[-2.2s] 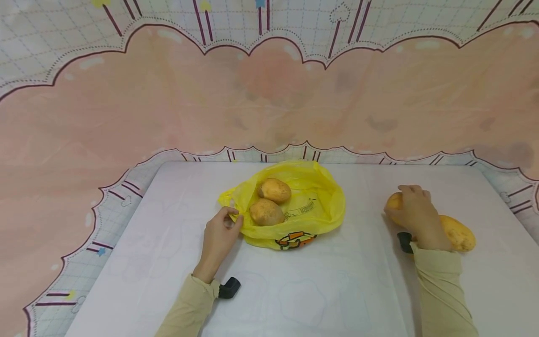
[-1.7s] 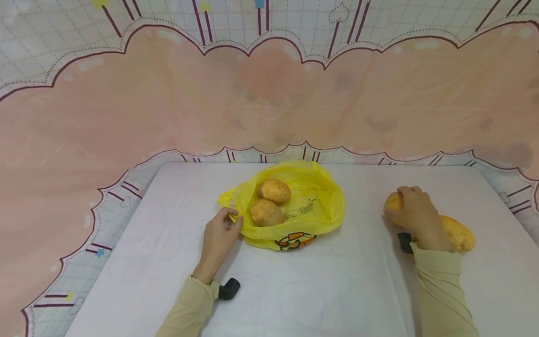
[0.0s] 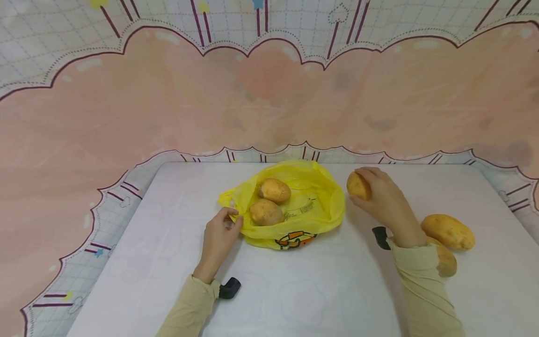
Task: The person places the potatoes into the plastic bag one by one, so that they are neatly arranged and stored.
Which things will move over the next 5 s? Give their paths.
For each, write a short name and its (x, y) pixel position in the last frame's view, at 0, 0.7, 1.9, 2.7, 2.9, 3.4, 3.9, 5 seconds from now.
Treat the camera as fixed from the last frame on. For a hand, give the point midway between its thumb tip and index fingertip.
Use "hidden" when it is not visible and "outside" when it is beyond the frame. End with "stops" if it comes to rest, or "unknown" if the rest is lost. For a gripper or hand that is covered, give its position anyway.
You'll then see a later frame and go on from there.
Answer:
yellow-brown potato: (360, 186) (345, 181) (317, 178) (306, 183) (304, 183) (301, 185) stops
right hand: (349, 184) (333, 179) (305, 177) (293, 182) (292, 183) (289, 184) stops

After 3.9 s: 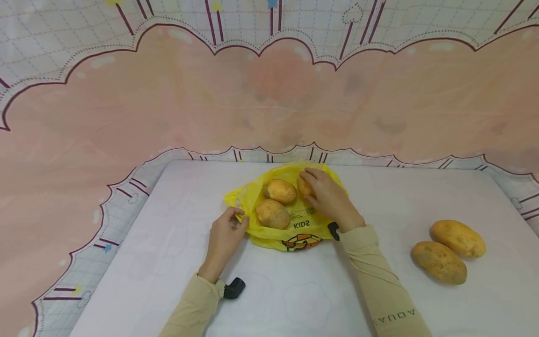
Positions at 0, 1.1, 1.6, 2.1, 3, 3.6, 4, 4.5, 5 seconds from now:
right hand: (297, 185) (294, 187) (293, 187) (292, 183) (307, 188) (317, 194) (330, 199) (342, 205) (352, 210)

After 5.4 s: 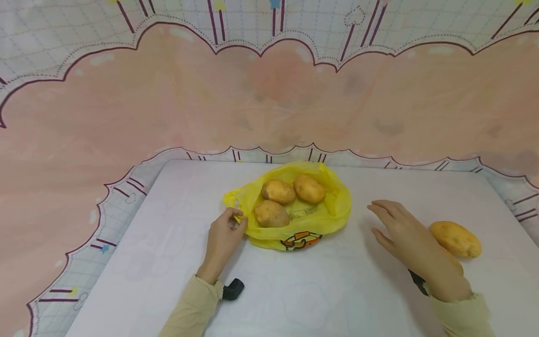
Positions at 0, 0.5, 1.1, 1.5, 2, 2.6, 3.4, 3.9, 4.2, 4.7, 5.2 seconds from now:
darker speckled potato: (440, 262) (440, 262) (440, 262) (440, 262) (440, 262) (435, 262) (432, 255) (422, 246) (416, 244) (403, 241) (387, 233)
right hand: (364, 219) (376, 225) (390, 236) (401, 246) (406, 256) (414, 261) (412, 253) (404, 242) (397, 241) (383, 237) (371, 231)

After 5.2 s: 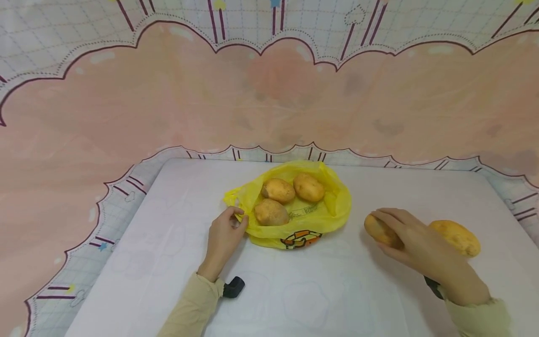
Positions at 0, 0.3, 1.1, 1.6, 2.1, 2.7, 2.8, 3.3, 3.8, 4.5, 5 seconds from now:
darker speckled potato: (387, 231) (378, 230) (359, 225) (348, 221) (338, 217) (323, 211) (322, 211) (314, 208) (309, 208) stops
right hand: (370, 229) (362, 227) (345, 224) (334, 221) (325, 216) (310, 211) (308, 210) (301, 207) (296, 207) stops

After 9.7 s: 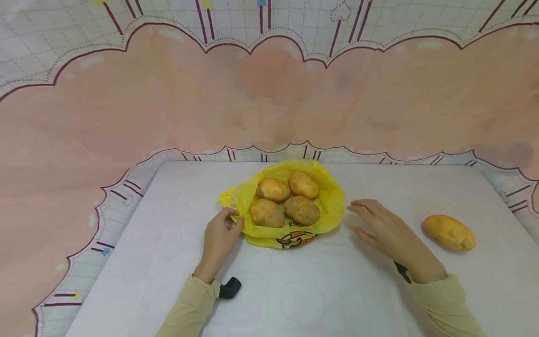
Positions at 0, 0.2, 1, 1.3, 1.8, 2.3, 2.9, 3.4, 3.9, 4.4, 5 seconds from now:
long golden potato: (449, 232) (449, 232) (449, 232) (449, 232) (449, 232) (445, 236) (446, 235) (445, 234) (428, 223) (403, 216) (386, 209)
right hand: (346, 218) (355, 218) (386, 217) (402, 219) (421, 226) (425, 229) (427, 228) (428, 228) (413, 220) (388, 215) (373, 208)

